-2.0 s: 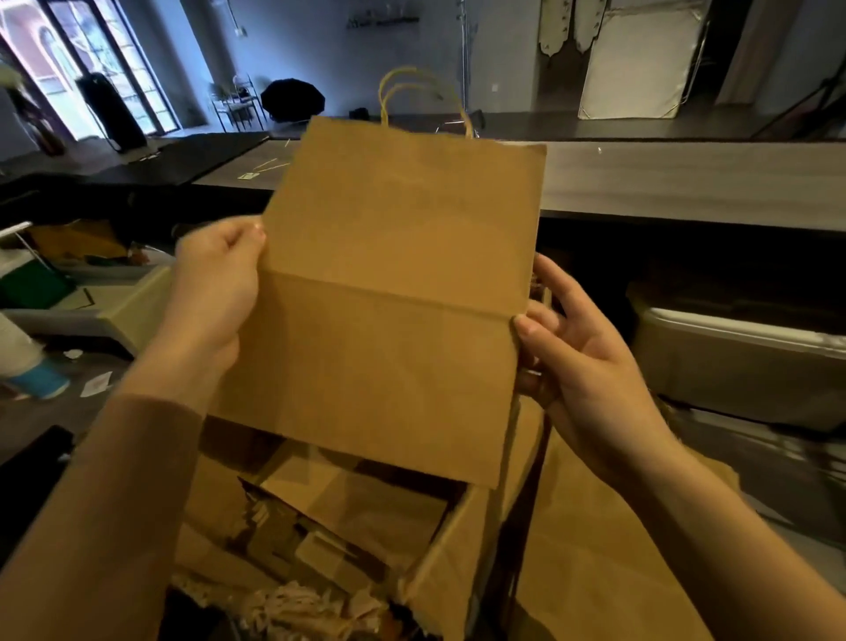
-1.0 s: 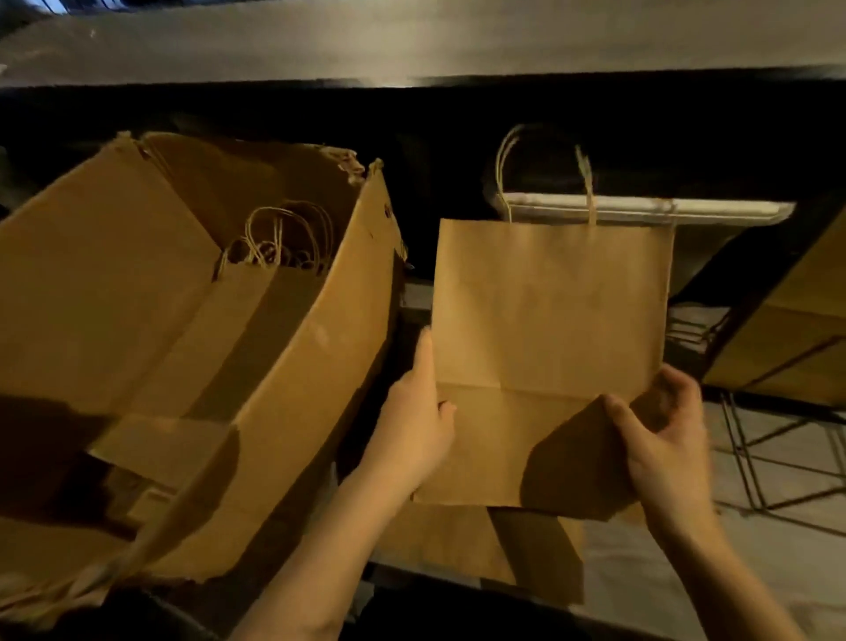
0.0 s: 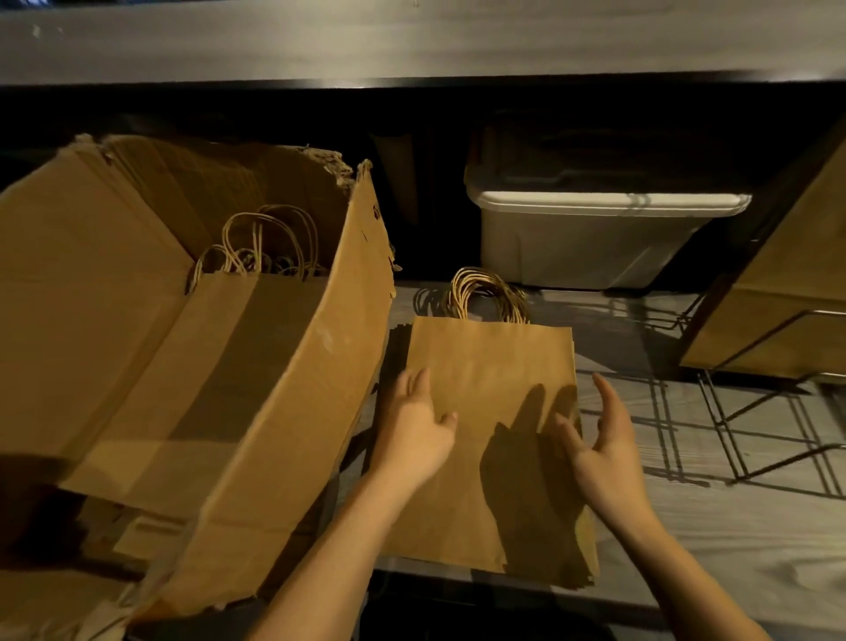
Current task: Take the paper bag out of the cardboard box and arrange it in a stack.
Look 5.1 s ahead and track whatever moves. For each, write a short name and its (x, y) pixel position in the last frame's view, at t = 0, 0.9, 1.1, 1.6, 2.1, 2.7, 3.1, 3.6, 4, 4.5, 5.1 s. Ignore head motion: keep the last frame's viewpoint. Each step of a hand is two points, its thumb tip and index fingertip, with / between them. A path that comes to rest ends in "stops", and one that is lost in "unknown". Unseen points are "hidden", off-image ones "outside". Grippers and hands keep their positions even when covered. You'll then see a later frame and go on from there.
wide brown paper bag: (196, 394) (196, 394) (196, 394) (195, 424) (124, 424) (132, 413) (51, 373) (110, 328) (314, 339) (514, 405) (484, 431)
left hand: (455, 402)/(425, 354) (120, 197)/(132, 183) (129, 273)/(142, 273) (155, 296)/(163, 302) (107, 288)/(86, 256) (92, 294)/(121, 325) outside outside/(13, 213) (154, 143)/(212, 181) (484, 369)/(439, 308) (454, 414)/(395, 370)
right hand: (549, 410)/(591, 365) (137, 231)/(110, 168) (169, 292)/(149, 235) (244, 347)/(227, 267) (154, 276)/(146, 261) (166, 227)/(147, 223) (122, 232)/(107, 187) (219, 175)/(286, 86) (445, 271)/(424, 267) (568, 382)/(584, 368) (536, 404)/(575, 371)

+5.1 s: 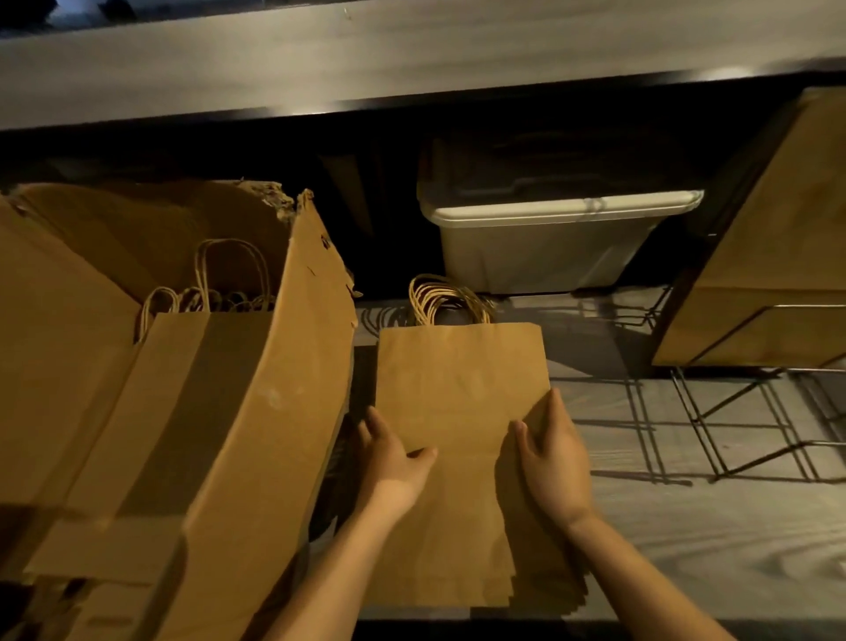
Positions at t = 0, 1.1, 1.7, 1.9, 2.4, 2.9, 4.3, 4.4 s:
wide brown paper bag: (463, 456) (453, 471) stops
wide brown paper bag: (159, 443) (159, 443) (159, 443) (159, 443) (157, 502) (102, 509) (41, 405) (54, 393)
left hand: (431, 441)/(365, 401) (394, 299)/(396, 254) (63, 347)/(83, 323) (72, 383)/(92, 363) (70, 377)/(91, 363) (50, 380)/(30, 341) outside outside
right hand: (513, 421)/(550, 381) (379, 241)/(378, 237) (108, 324)/(95, 271) (155, 358)/(116, 281) (193, 394)/(164, 303) (73, 334)/(31, 277) (101, 222)/(152, 143) outside/(144, 200)

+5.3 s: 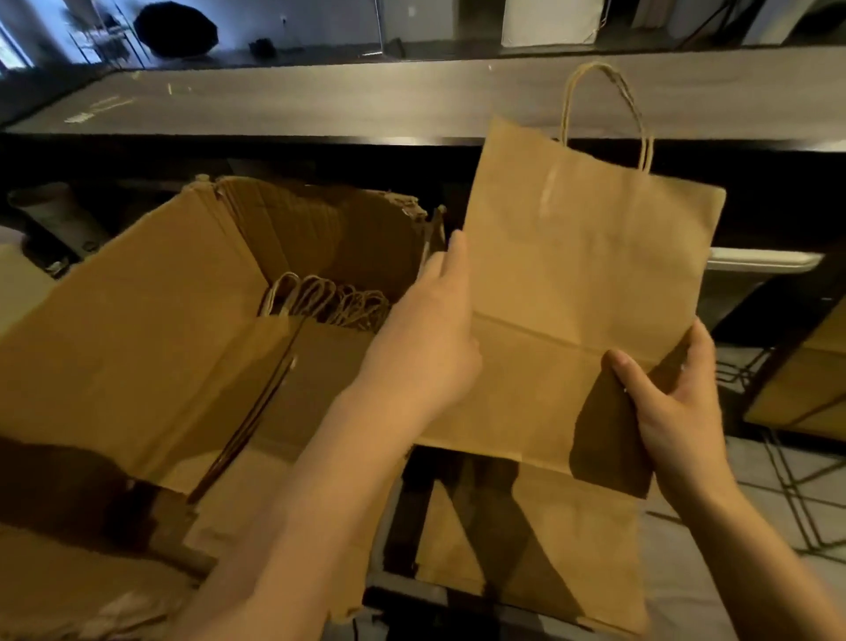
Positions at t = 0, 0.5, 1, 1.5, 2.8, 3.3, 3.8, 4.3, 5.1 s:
wide brown paper bag: (568, 324) (545, 465) (532, 474) (517, 473) stops
narrow brown paper bag: (284, 430) (284, 430) (284, 430) (284, 430) (284, 430) (285, 450) (257, 438) (235, 379) (195, 319)
left hand: (472, 324)/(464, 207) (485, 462)/(460, 381) (501, 460)/(442, 404) (561, 366)/(518, 296) (248, 360)/(242, 319) (263, 363)/(263, 334) (268, 361)/(272, 337) (238, 325)/(233, 354) (142, 277)/(166, 294)
right hand: (610, 345)/(674, 295) (589, 471)/(629, 431) (576, 483)/(618, 428) (535, 367)/(550, 313) (329, 377)/(286, 353) (305, 371)/(284, 356) (257, 341)/(245, 329) (241, 284)/(237, 261) (203, 283)/(229, 266)

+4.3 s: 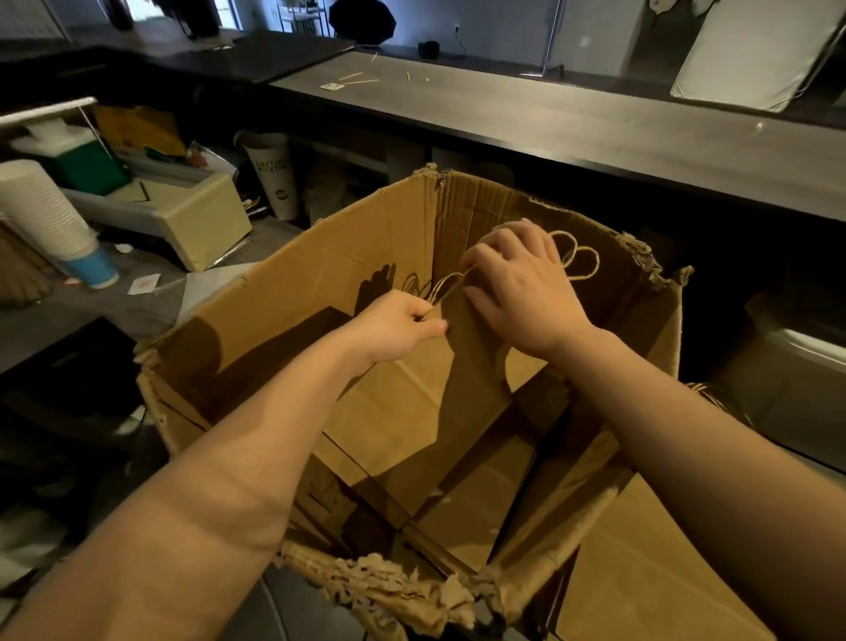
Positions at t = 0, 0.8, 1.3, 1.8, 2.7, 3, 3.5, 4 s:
narrow brown paper bag: (456, 377) (436, 306) (539, 286) (782, 312) outside outside outside hidden
narrow brown paper bag: hidden (442, 438) (545, 459) outside outside outside outside outside
left hand: (447, 319)/(439, 347) (390, 249)/(392, 269) (456, 243)/(473, 223) (731, 276)/(754, 275) outside outside outside/(834, 576) outside
right hand: (466, 282)/(465, 258) (452, 274)/(457, 261) (565, 264)/(562, 258) (801, 304)/(759, 268) outside outside outside outside

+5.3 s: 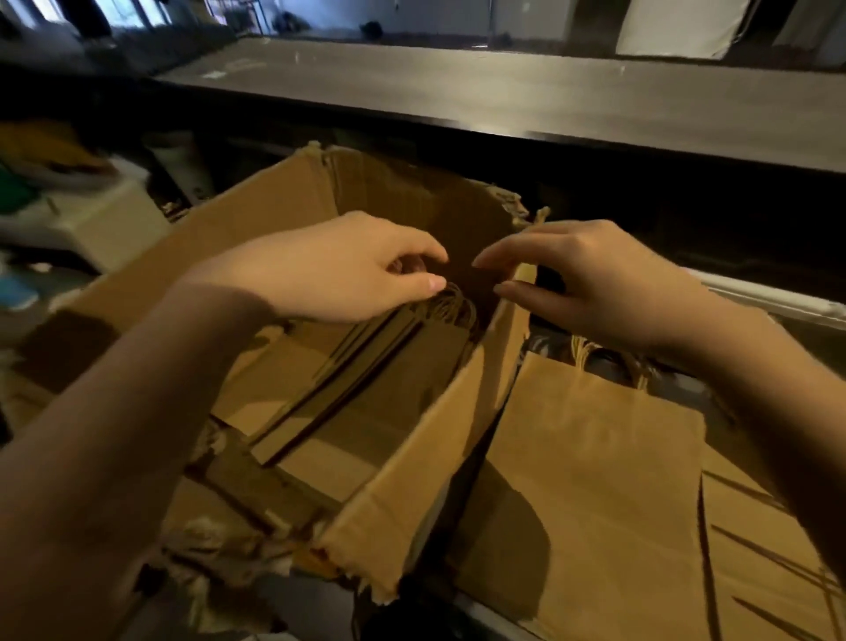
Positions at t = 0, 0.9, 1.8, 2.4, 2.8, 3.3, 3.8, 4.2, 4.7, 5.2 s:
bunch of narrow brown paper bags: (297, 363) (297, 363) (291, 299) (367, 199) (672, 196) (799, 432) (768, 558) (795, 589) (804, 573) (774, 570)
left hand: (449, 276)/(464, 248) (303, 297)/(313, 279) (298, 293)/(293, 303) (341, 192)/(349, 195) (638, 210)/(632, 212) (840, 504)/(838, 482) (721, 534)/(681, 451) (738, 577)/(706, 520) (803, 601)/(764, 542) outside/(781, 582)
right hand: (490, 289)/(462, 260) (356, 332)/(321, 315) (309, 271)/(305, 272) (376, 137)/(386, 141) (667, 189)/(734, 63) unknown

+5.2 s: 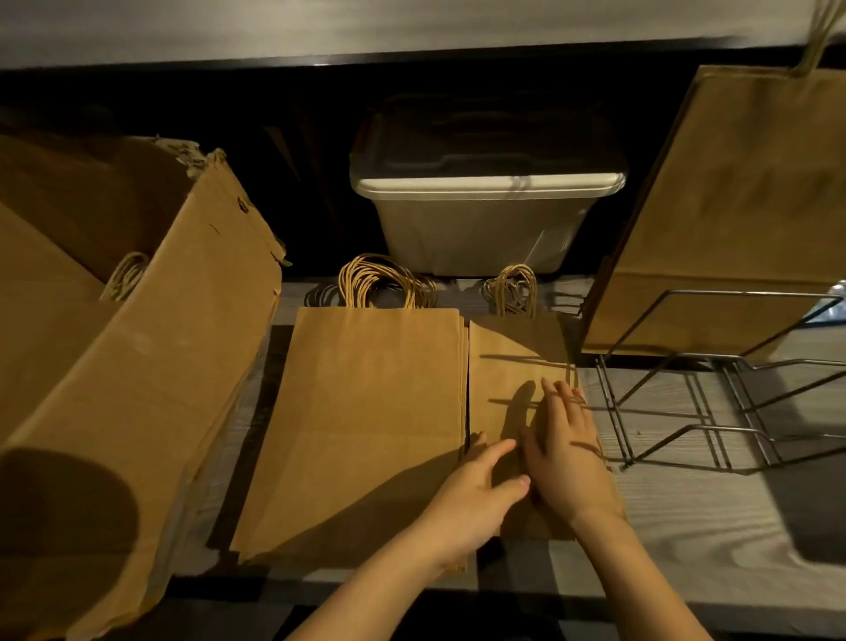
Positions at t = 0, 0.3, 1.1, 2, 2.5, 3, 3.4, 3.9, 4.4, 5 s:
bunch of narrow brown paper bags: (21, 412) (21, 412) (21, 412) (21, 412) (7, 411) outside outside outside outside outside
left hand: (531, 466)/(522, 425) (528, 466)/(521, 426) outside/(9, 166) outside outside outside outside outside outside outside
right hand: (526, 421)/(547, 371) (517, 419)/(524, 375) (64, 205)/(56, 168) (88, 368)/(46, 304) (83, 331)/(81, 327) outside outside (98, 342)/(52, 344) (11, 302)/(8, 293) outside

